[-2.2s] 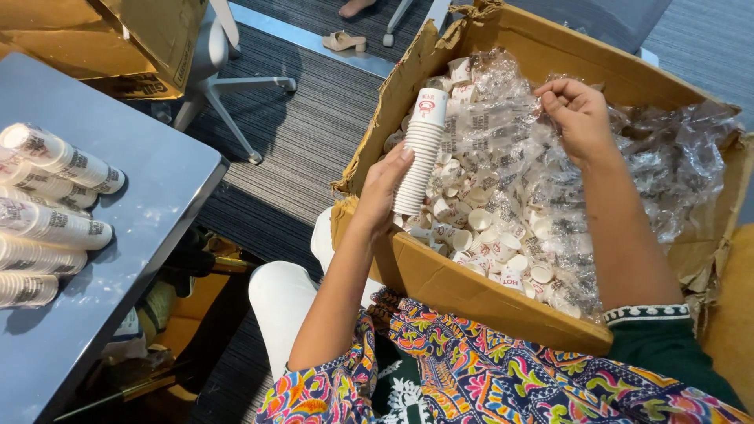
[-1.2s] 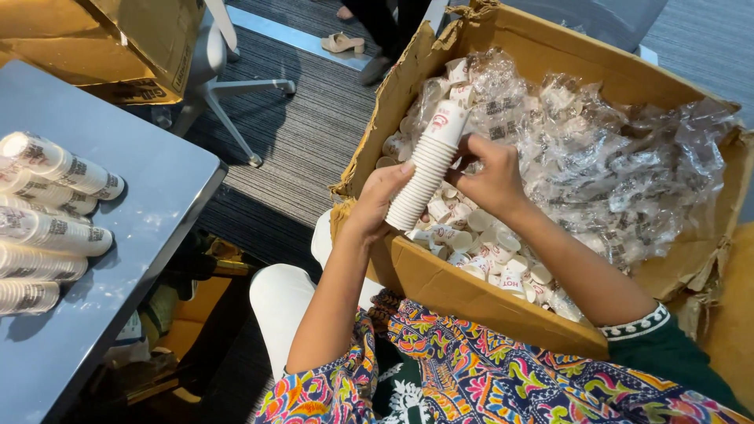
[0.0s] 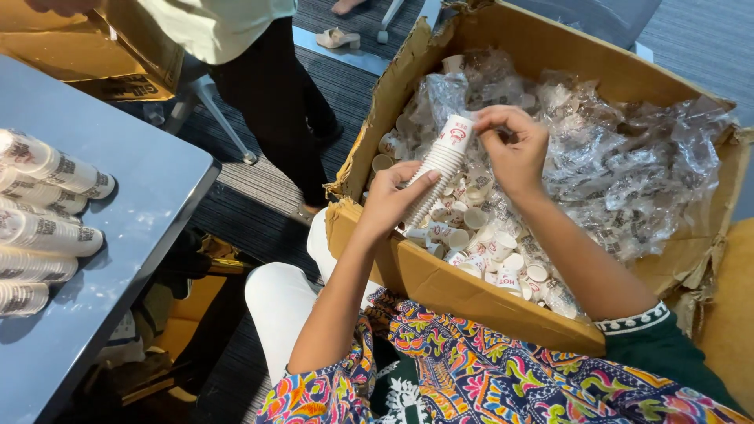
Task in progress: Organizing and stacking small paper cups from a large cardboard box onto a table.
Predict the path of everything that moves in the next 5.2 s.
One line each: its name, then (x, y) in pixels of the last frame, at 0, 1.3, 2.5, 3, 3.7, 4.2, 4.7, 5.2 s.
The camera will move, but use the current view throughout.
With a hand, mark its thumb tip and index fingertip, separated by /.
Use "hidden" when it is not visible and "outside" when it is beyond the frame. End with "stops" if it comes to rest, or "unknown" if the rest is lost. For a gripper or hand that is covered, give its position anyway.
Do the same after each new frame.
tall stack of white paper cups: (438, 168) (435, 175) (421, 181) (419, 152) (426, 172) (425, 201) (444, 220) (439, 191)
clear printed plastic sleeve: (448, 104) (452, 135) (431, 126) (427, 99) (433, 163) (425, 198) (444, 218) (439, 191)
left hand: (434, 177)/(434, 182) (439, 186)/(422, 159) (425, 173)/(410, 158) (404, 159)/(404, 153) (410, 170)/(398, 181) (431, 195)/(417, 176) (435, 207)/(428, 191) (419, 174)/(407, 154)
right hand: (482, 126)/(481, 124) (472, 140)/(472, 127) (453, 166)/(444, 157) (429, 209)/(430, 139) (451, 180)/(456, 170) (439, 202)/(427, 197) (436, 212)/(435, 207) (461, 167)/(451, 162)

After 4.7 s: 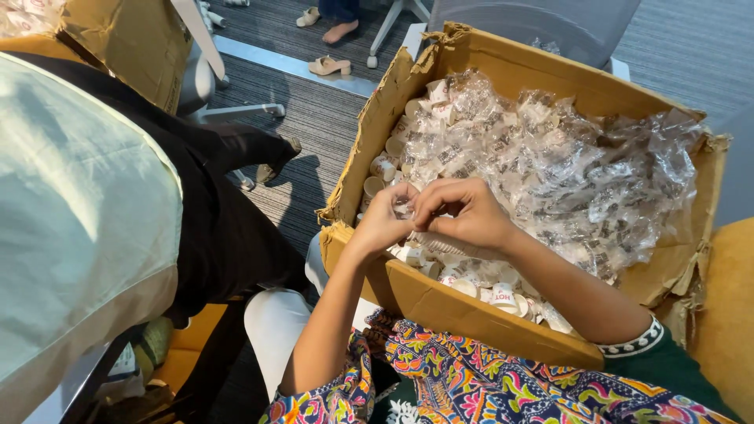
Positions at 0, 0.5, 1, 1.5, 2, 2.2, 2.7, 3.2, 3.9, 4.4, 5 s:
tall stack of white paper cups: (434, 236) (425, 209) (429, 196) (408, 201) (414, 201) (414, 201) (403, 179) (397, 183) (370, 166) (100, 245) (32, 243)
clear printed plastic sleeve: (434, 233) (425, 209) (429, 196) (408, 199) (414, 201) (414, 201) (403, 179) (397, 183) (370, 166) (100, 245) (32, 243)
left hand: (425, 224)/(417, 208) (406, 193)/(394, 174) (406, 192)/(413, 173) (401, 201)/(408, 182) (402, 203)/(406, 200) (407, 205)/(409, 205) (416, 213)/(400, 183) (396, 204)/(386, 207) (381, 181)/(385, 170) (152, 234)/(92, 256) (100, 240)/(75, 265)
right hand: (424, 229)/(423, 224) (445, 184)/(435, 181) (446, 170)/(444, 159) (421, 201)/(419, 181) (418, 201)/(425, 188) (419, 210)/(421, 184) (427, 193)/(431, 186) (409, 210)/(418, 200) (416, 213)/(412, 201) (399, 213)/(394, 189) (408, 210)/(402, 189)

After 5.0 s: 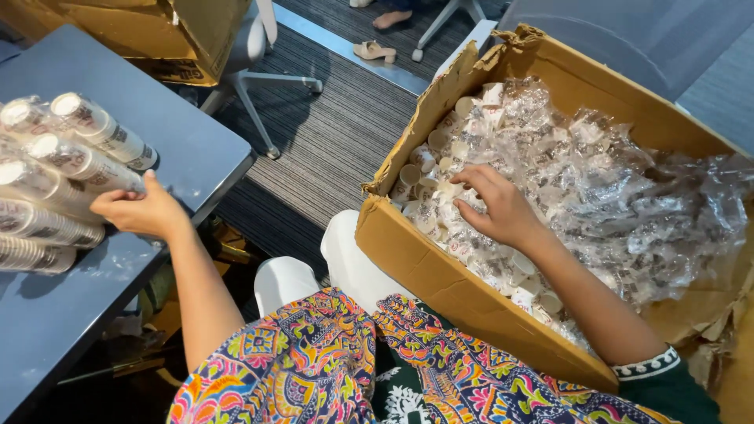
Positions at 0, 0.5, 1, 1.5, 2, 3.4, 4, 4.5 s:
tall stack of white paper cups: (88, 165) (111, 168) stops
clear printed plastic sleeve: (88, 165) (111, 168) stops
short stack of white paper cups: hidden hidden hidden hidden hidden (442, 174) (465, 173) (455, 167)
left hand: (146, 176)/(121, 196) (468, 179)/(473, 160) (449, 209)/(446, 199) (446, 211)/(444, 201) (448, 193)/(442, 158) (457, 178)/(439, 155) (467, 160)/(455, 161) (453, 148)/(442, 157)
right hand: (458, 202)/(457, 180) (450, 224)/(448, 204) (445, 151)/(445, 135) (450, 150)/(461, 131) (462, 197)/(451, 181) (450, 156)/(459, 148) (486, 163)/(493, 137) (484, 187)/(489, 137)

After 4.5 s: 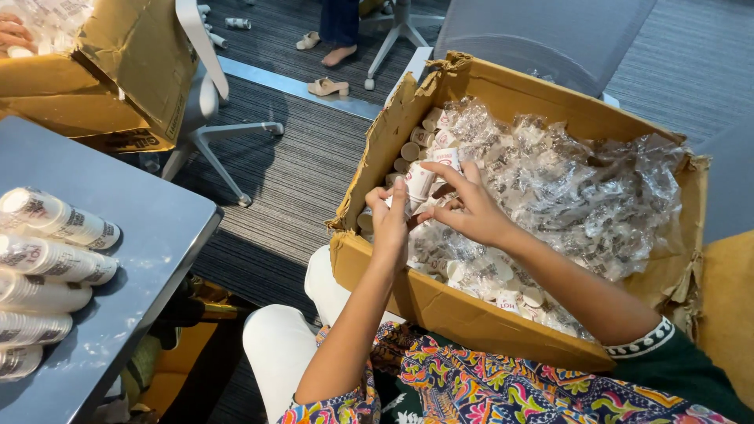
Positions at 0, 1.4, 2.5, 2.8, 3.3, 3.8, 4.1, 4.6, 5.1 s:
short stack of white paper cups: (404, 198) (436, 229) (429, 222) (429, 223) (426, 218) (419, 199) (431, 211) (420, 202) (424, 196)
small white paper cup: hidden hidden hidden hidden (443, 205) (455, 186) hidden hidden hidden
small white paper cup: hidden hidden hidden hidden hidden hidden hidden (441, 206) (445, 173)
left hand: (397, 182)/(391, 190) (452, 237)/(432, 215) (443, 225)/(422, 209) (445, 226)/(424, 211) (445, 217)/(427, 207) (436, 203)/(420, 184) (443, 217)/(426, 197) (433, 206)/(411, 188) (435, 203)/(414, 190)
right hand: (432, 214)/(427, 167) (479, 233)/(477, 234) (455, 272)/(452, 267) (462, 268)/(456, 256) (454, 220)/(439, 186) (440, 206)/(453, 154) (429, 290)/(406, 282) (438, 220)/(443, 210) (457, 169)/(451, 173)

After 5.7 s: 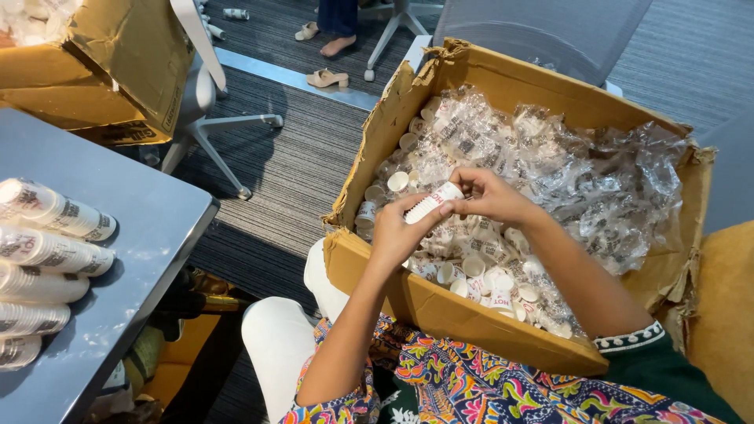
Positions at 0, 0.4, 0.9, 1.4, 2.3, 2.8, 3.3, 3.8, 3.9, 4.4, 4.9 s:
short stack of white paper cups: (431, 204) (425, 199) (425, 200) (429, 204) (441, 212) (428, 205) (442, 216) (427, 202) (430, 205) stops
small white paper cup: hidden hidden hidden (476, 191) (449, 178) hidden hidden hidden hidden hidden hidden
small white paper cup: hidden hidden hidden (495, 164) (478, 169) (471, 192) (469, 161) (436, 181) hidden hidden hidden
left hand: (447, 209)/(433, 200) (435, 198)/(421, 190) (423, 193)/(418, 195) (423, 192)/(422, 198) (439, 203)/(433, 179) (433, 198)/(427, 189) (449, 212)/(443, 204) (430, 195)/(423, 188) (434, 198)/(428, 192) stops
right hand: (447, 207)/(449, 199) (457, 202)/(443, 198) (456, 289)/(433, 266) (496, 164)/(480, 154) (469, 158)/(460, 148) (461, 195)/(448, 185) (473, 162)/(473, 134) (462, 161)/(449, 161) (454, 181)/(444, 177) (462, 210)/(454, 182) (453, 213)/(452, 196)

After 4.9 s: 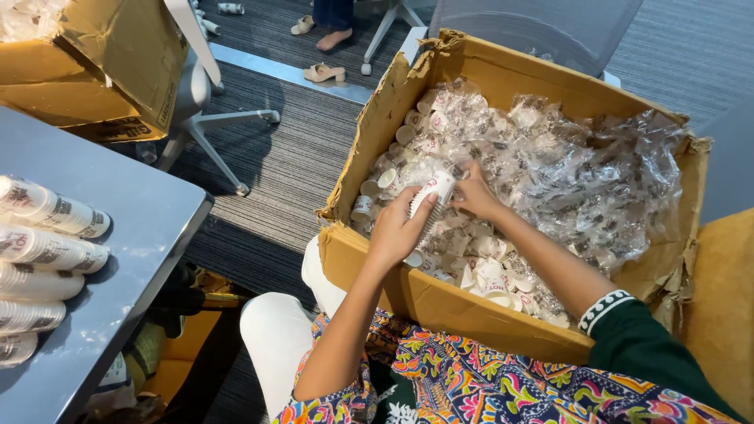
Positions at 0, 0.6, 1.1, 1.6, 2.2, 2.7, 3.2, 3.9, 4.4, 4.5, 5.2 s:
small white paper cup: hidden hidden (464, 154) (461, 149) (437, 173) hidden hidden hidden hidden hidden hidden
left hand: (432, 197)/(421, 189) (434, 198)/(422, 190) (433, 195)/(421, 187) (428, 193)/(420, 181) (429, 192)/(424, 172) (430, 196)/(424, 178) (430, 196)/(424, 179) (427, 194)/(421, 174) stops
right hand: (450, 206)/(449, 189) (434, 234)/(432, 221) (467, 177)/(444, 161) (459, 164)/(442, 135) (450, 175)/(428, 159) (480, 206)/(471, 188) (459, 177)/(467, 151) (461, 164)/(470, 155) (451, 218)/(439, 221) (455, 226)/(448, 223) (456, 242)/(458, 230)

